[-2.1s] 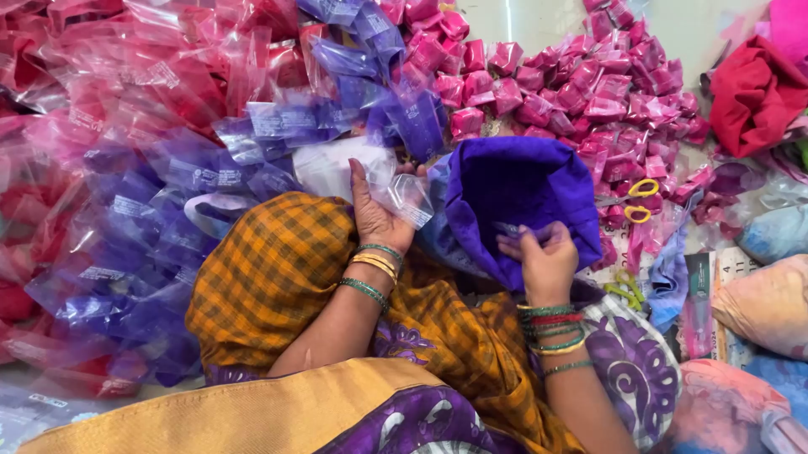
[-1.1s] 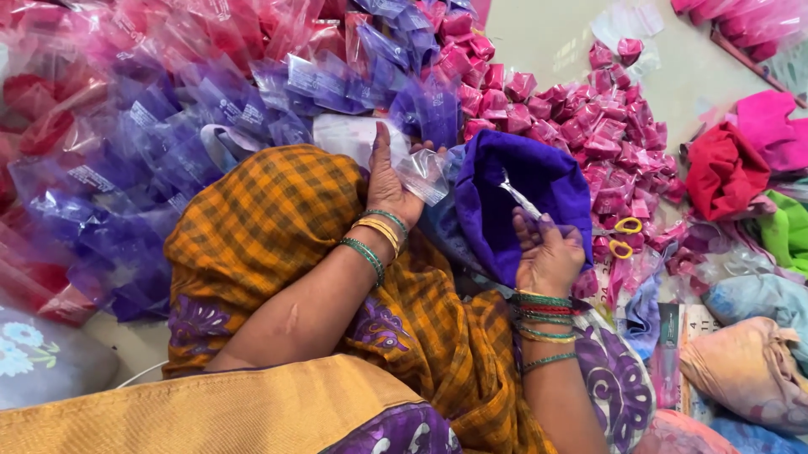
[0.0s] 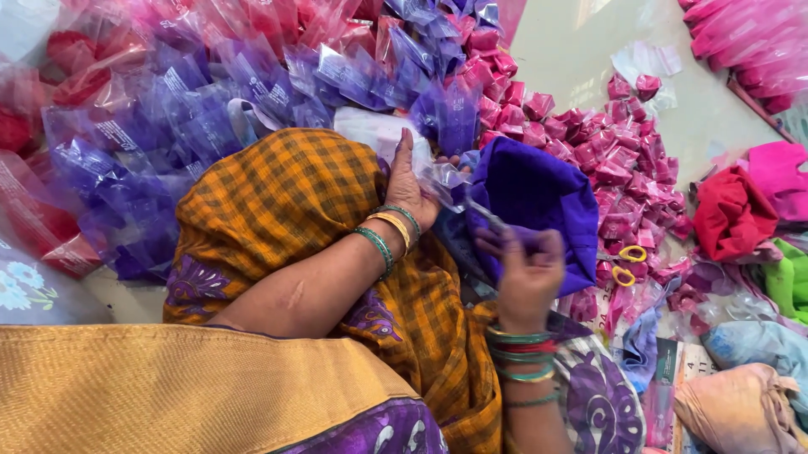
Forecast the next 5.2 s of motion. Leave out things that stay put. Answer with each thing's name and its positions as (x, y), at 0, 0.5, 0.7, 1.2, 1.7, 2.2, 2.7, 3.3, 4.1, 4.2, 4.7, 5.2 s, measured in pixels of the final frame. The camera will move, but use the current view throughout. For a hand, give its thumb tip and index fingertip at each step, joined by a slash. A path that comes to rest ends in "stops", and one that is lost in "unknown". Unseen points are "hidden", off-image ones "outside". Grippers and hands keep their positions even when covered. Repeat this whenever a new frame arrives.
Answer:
small metal spoon: (482, 213) (526, 232) (516, 230) (528, 211) (523, 219) (476, 218) (517, 230) (534, 227) (522, 224) (521, 223) (518, 212) (515, 228)
left hand: (400, 131)/(428, 145) (394, 129)/(431, 143) (396, 130)/(432, 143) (395, 127)/(431, 142) (394, 125)/(427, 136) (395, 130)/(423, 139) (416, 135)/(434, 150) (414, 128)/(450, 148) (410, 136)/(434, 128) (416, 135)/(437, 125) (418, 138)/(441, 128) (439, 140)/(473, 153)
right hand: (509, 233)/(515, 238) (554, 239)/(562, 249) (532, 227)/(540, 237) (553, 230)/(558, 239) (560, 241)/(565, 249) (488, 256)/(486, 254) (534, 232)/(541, 241) (563, 246)/(571, 255) (561, 245)/(566, 253) (557, 240)/(567, 248) (537, 248)/(537, 254) (526, 223)/(533, 232)

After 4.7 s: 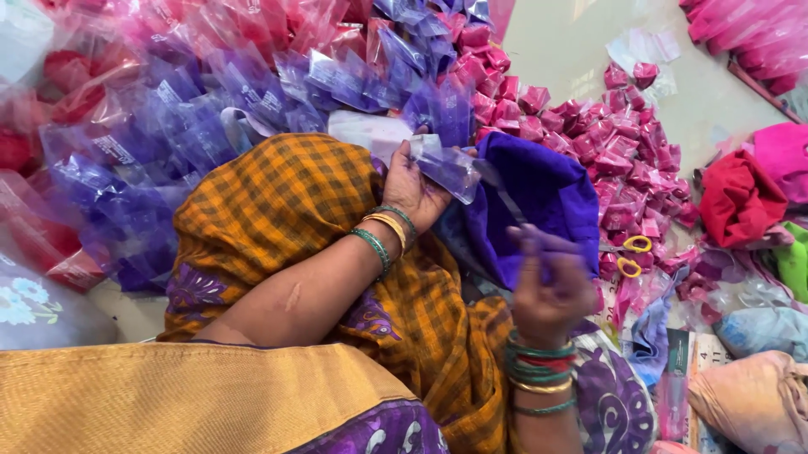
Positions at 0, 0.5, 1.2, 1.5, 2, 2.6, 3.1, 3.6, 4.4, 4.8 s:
small metal spoon: (509, 204) (512, 222) (534, 211) (542, 218) (527, 219) (528, 220) (479, 205) (524, 232) (525, 205) (530, 211)
small clear plastic pouch: (446, 169) (448, 174) (457, 167) (458, 168) (453, 169) (463, 175) (460, 171) (450, 168) stops
left hand: (407, 138)/(429, 127) (427, 139)/(463, 149) (423, 137)/(467, 145) (422, 138)/(457, 140) (424, 139)/(467, 146) (438, 143)/(469, 149) (428, 136)/(450, 129) (418, 138)/(463, 143) (420, 134)/(469, 146) (421, 140)/(452, 144)
right hand: (530, 239)/(531, 244) (522, 216)/(530, 224) (566, 230)/(573, 237) (586, 246)/(590, 251) (571, 238)/(576, 246) (570, 237)/(576, 248) (484, 234)/(487, 233) (543, 227)/(551, 235) (552, 223)/(562, 234) (575, 240)/(579, 248)

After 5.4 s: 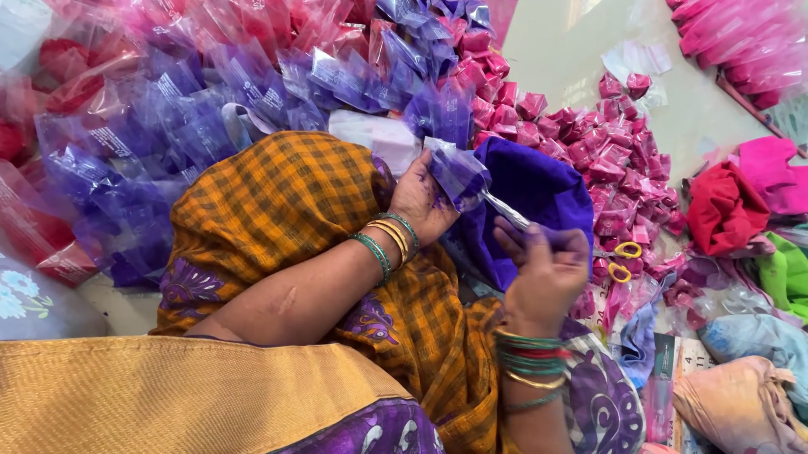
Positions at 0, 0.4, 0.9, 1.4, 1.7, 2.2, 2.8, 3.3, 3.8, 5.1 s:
small metal spoon: (500, 207) (524, 204) (506, 225) (536, 214) (546, 220) (517, 211) (534, 204) hidden hidden hidden
small clear plastic pouch: (456, 174) (446, 172) (446, 173) (452, 170) (456, 169) (458, 167) (454, 164) (463, 178) (554, 214) (559, 244)
left hand: (428, 148)/(460, 150) (424, 151)/(464, 155) (428, 149)/(467, 159) (433, 150)/(466, 155) (433, 150)/(461, 153) (430, 147)/(466, 151) (430, 150)/(462, 150) (440, 157)/(476, 164) (528, 191)/(564, 210) (527, 285)/(540, 238)
right hand: (537, 224)/(547, 236) (535, 244)/(536, 259) (515, 221)/(522, 228) (565, 235)/(571, 235) (585, 251)/(591, 255) (562, 238)/(568, 249) (544, 247)/(547, 245) (494, 234)/(512, 204) (585, 250)/(601, 222) (588, 262)/(597, 253)

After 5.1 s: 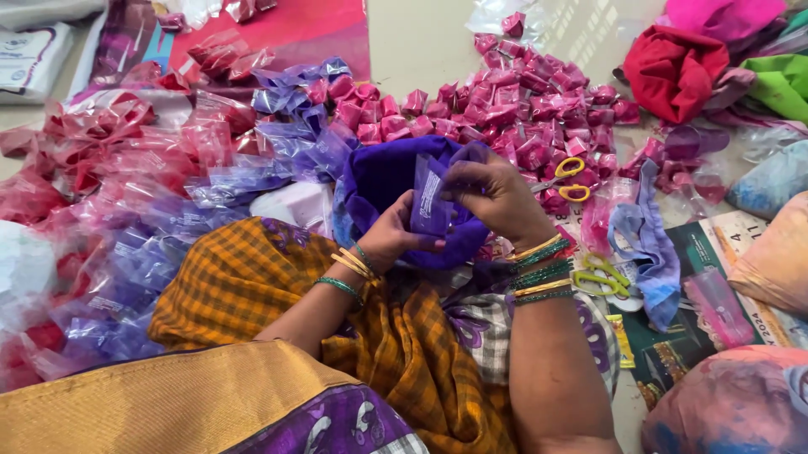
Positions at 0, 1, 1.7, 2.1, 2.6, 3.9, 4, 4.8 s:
small clear plastic pouch: (432, 197) (427, 210) (427, 200) (417, 218) (412, 63) hidden hidden hidden
left hand: (439, 245)/(438, 200) (428, 253)/(431, 203) (420, 221)/(427, 205) (363, 244)/(367, 175) (311, 149)/(282, 138) (347, 202)/(341, 192) (348, 207)/(340, 191) (342, 207)/(345, 189)
right hand: (449, 198)/(445, 187) (449, 225)/(447, 196) (436, 217)/(439, 149) (440, 219)/(435, 201) (418, 46)/(422, 38) (466, 203)/(464, 194) (462, 203)/(461, 195) (452, 200)/(451, 194)

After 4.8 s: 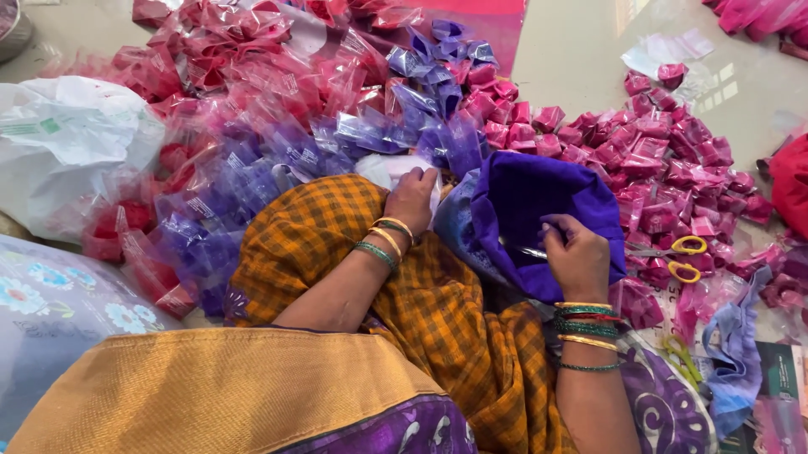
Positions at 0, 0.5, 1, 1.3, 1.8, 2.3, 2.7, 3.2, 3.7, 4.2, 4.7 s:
small clear plastic pouch: hidden (436, 196) (483, 208) (498, 239) (496, 244) (486, 265) (466, 251) (494, 207) (448, 199) (457, 199) (463, 204)
left hand: (424, 195)/(433, 178) (430, 174)/(428, 149) (453, 186)/(459, 168) (480, 211)/(485, 209) (490, 212)/(479, 211) (491, 234)/(478, 234) (486, 222)/(477, 223) (496, 215)/(483, 174) (436, 169)/(432, 155) (428, 158)/(441, 155) (434, 166)/(457, 164)
right hand: (548, 225)/(546, 218) (533, 230)/(535, 210) (499, 230)/(498, 223) (503, 248)/(499, 249) (499, 256)/(497, 247) (494, 245)/(490, 231) (484, 263)/(479, 246) (475, 258)/(482, 224) (450, 256)/(445, 219) (575, 229)/(569, 219) (480, 247)/(476, 220)

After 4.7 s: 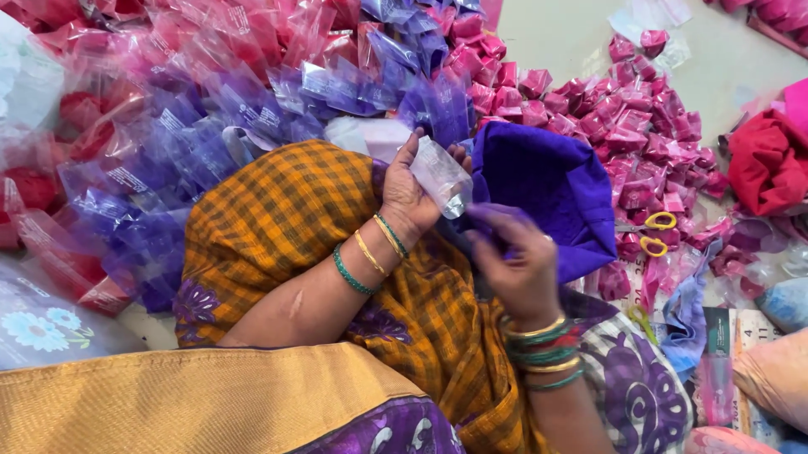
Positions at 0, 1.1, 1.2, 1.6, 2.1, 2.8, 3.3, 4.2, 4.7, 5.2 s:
small metal spoon: (535, 235) (535, 235) (535, 235) (535, 235) (535, 235) (535, 223) (535, 214) (517, 204) (528, 204) (508, 210)
small clear plastic pouch: (441, 177) (462, 199) (461, 196) (449, 191) (439, 189) (439, 178) (437, 174) (434, 172) stops
left hand: (410, 133)/(436, 132) (457, 160)/(451, 141) (450, 154)/(448, 143) (421, 138)/(432, 147) (411, 137)/(422, 146) (409, 131)/(426, 141) (404, 126)/(424, 139) (401, 128)/(424, 139) (395, 126)/(423, 138) (392, 127)/(422, 140)
right hand: (473, 234)/(473, 206) (430, 268)/(446, 195) (430, 267)/(444, 194) (488, 261)/(477, 226) (539, 241)/(555, 230) (527, 238)/(541, 228) (547, 210)/(554, 201) (532, 205)/(530, 202) (559, 214)/(556, 209) (551, 221)/(546, 212)

